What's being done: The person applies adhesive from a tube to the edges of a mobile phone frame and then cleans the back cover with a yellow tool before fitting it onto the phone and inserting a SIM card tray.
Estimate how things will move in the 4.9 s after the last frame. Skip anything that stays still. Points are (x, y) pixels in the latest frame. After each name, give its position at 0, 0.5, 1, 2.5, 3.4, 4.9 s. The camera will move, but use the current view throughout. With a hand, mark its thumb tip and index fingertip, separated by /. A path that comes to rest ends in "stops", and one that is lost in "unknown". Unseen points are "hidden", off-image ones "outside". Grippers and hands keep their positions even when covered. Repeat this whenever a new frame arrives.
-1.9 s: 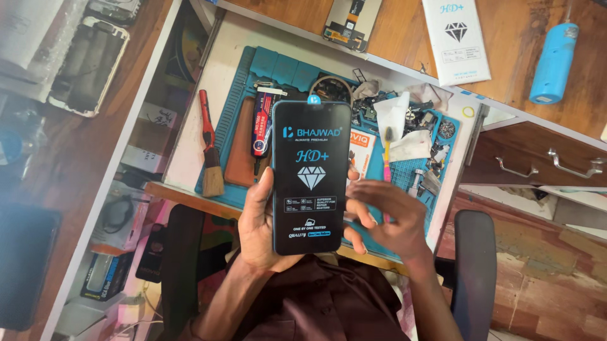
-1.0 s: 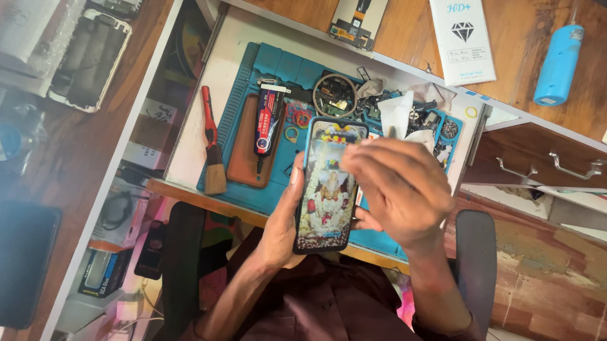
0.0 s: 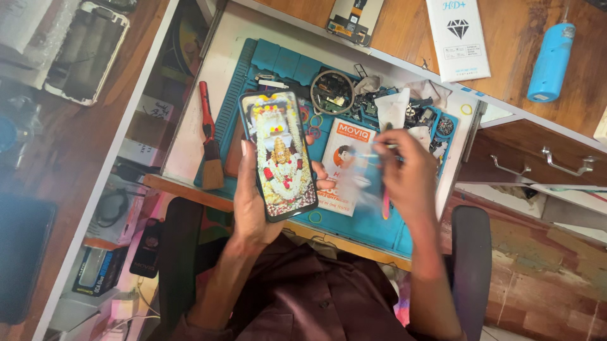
blue smartphone: (280, 155) (225, 167) (218, 172) (211, 177) (208, 162) (245, 159)
printed clear screen film: (358, 180) (341, 162) (339, 165) hidden hidden hidden
black SIM tray: (290, 162) (290, 162) (290, 162) hidden (250, 165) (328, 162)
left hand: (240, 142)/(299, 127) (185, 164)/(241, 141) (181, 171)/(232, 151) (187, 181)/(195, 148) (240, 165)/(236, 164) (278, 172)/(282, 174)
right hand: (379, 145)/(380, 142) (361, 129)/(360, 124) (357, 133)/(358, 124) (252, 142)/(245, 136) (248, 165)/(245, 155) (331, 179)/(333, 156)

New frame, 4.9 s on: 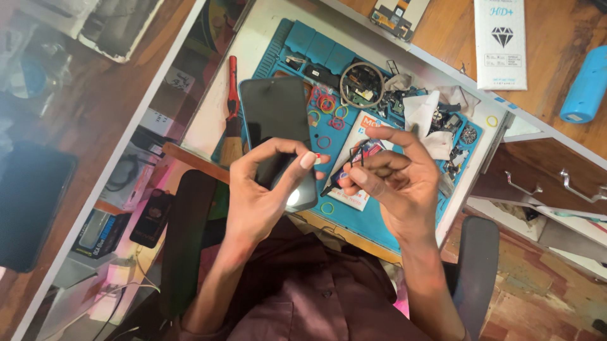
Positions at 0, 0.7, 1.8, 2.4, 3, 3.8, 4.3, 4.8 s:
blue smartphone: (279, 140) (306, 144) (307, 152) (300, 147) (301, 147) (304, 150) (296, 149) (266, 149)
black SIM tray: (358, 155) (352, 161) (360, 152) (359, 164) (354, 158) (348, 159) (344, 162) (307, 172)
red and white SIM card: (317, 157) (344, 159) (346, 161) (345, 168) (344, 153) (347, 154) (344, 158) (303, 159)
left hand: (311, 158)/(312, 161) (339, 158)/(336, 163) (339, 162)/(338, 164) (340, 176)/(334, 166) (333, 158)/(334, 159) (338, 158)/(339, 156) (340, 163)/(338, 161) (300, 161)/(297, 164)
right hand: (361, 172)/(366, 149) (366, 170)/(363, 155) (350, 172)/(368, 146) (355, 172)/(368, 155) (365, 168)/(368, 148) (353, 165)/(348, 155) (352, 165)/(348, 157) (328, 145)/(327, 140)

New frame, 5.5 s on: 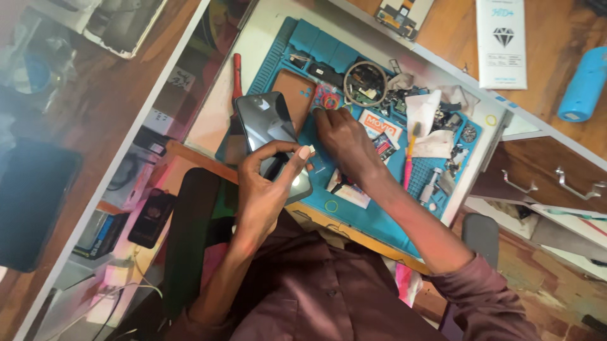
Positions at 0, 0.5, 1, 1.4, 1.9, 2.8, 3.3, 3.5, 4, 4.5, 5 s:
blue smartphone: (273, 148) (276, 149) (281, 149) (277, 150) (287, 144) (285, 138) (283, 138) (284, 140) (301, 142) (318, 183) (292, 181)
black SIM tray: hidden (339, 118) (339, 131) (341, 141) (336, 147) (337, 147) (336, 147) (338, 149) (355, 147) (389, 148) (345, 217)
red and white SIM card: (310, 150) (311, 149) (316, 149) (315, 147) (331, 146) (336, 145) (335, 146) (337, 149) (355, 147) (389, 147) (345, 216)
left hand: (307, 151)/(308, 154) (309, 151)/(311, 155) (313, 151)/(312, 152) (311, 151)/(312, 151) (323, 152)/(325, 148) (332, 151)/(329, 145) (331, 152)/(329, 147) (334, 154)/(330, 151) (340, 156)/(304, 102) (347, 212)/(323, 123) (357, 169)/(275, 149)
right hand: (328, 134)/(321, 119) (344, 126)/(336, 115) (342, 133)/(334, 123) (345, 137)/(340, 132) (346, 154)/(342, 143) (347, 158)/(345, 147) (343, 157)/(341, 145) (343, 158)/(343, 145) (364, 155)/(360, 143) (402, 155)/(395, 142) (364, 219)/(351, 210)

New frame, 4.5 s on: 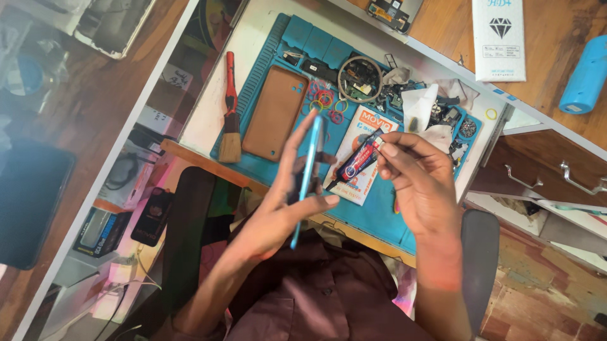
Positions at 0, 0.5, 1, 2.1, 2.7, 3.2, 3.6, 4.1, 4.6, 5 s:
blue smartphone: (306, 180) (276, 177) (295, 150) (295, 155) (299, 161) (301, 162) (303, 163) (314, 160) (314, 156) (311, 151)
black SIM tray: (378, 144) (333, 213) (317, 207) (319, 207) (317, 213) (322, 211) (324, 210) (326, 211) (326, 210) (326, 202)
red and white SIM card: (378, 143) (333, 212) (318, 206) (319, 206) (317, 212) hidden hidden hidden hidden hidden
left hand: (335, 209)/(312, 120) (344, 165)/(258, 144) (348, 170)/(361, 141) (371, 144)/(306, 91) (369, 144)/(310, 104) (369, 135)/(321, 105) (374, 150)/(293, 151) (379, 147)/(312, 124) (380, 137)/(311, 123) (372, 132)/(299, 124)
right hand: (391, 151)/(385, 138) (352, 216)/(340, 207) (336, 212)/(324, 199) (342, 221)/(325, 199) (331, 218)/(316, 207) (337, 211)/(328, 212) (337, 210)/(328, 215) (339, 212)/(329, 213) (338, 213)/(327, 212) (340, 203)/(328, 206)

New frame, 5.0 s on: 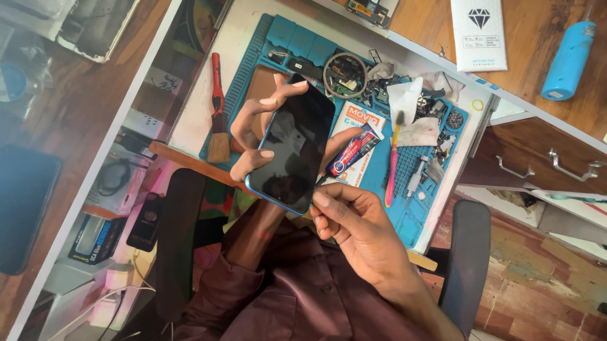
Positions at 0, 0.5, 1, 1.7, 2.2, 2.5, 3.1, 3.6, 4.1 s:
left hand: (353, 125)/(277, 120) (355, 126)/(281, 117) (362, 137)/(281, 125) (361, 141)/(277, 131) (361, 135)/(274, 125) (364, 141)/(280, 130) (363, 149)/(280, 137) (360, 159)/(278, 145) (359, 138)/(260, 149)

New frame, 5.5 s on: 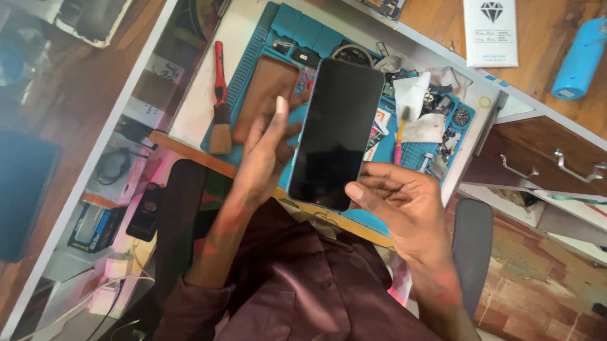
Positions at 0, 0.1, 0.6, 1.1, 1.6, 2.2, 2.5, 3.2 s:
blue smartphone: (336, 134) (326, 144) (323, 135) (300, 133) (323, 144) (328, 151) (331, 154) (325, 149)
black SIM tray: hidden hidden (348, 184) (369, 176) (375, 174) (376, 173) (376, 171) (377, 168)
left hand: (280, 98)/(293, 82) (279, 113)/(317, 100) (331, 144)/(310, 86) (328, 137)/(325, 106) (368, 180)/(364, 174) (364, 178)/(361, 178) (363, 176)/(364, 174) (362, 175)/(362, 172)
right hand: (354, 192)/(354, 170) (352, 194)/(353, 169) (357, 187)/(352, 175) (383, 178)/(379, 165) (392, 176)/(384, 162) (392, 186)/(391, 163) (391, 182)/(390, 161) (399, 167)/(391, 153)

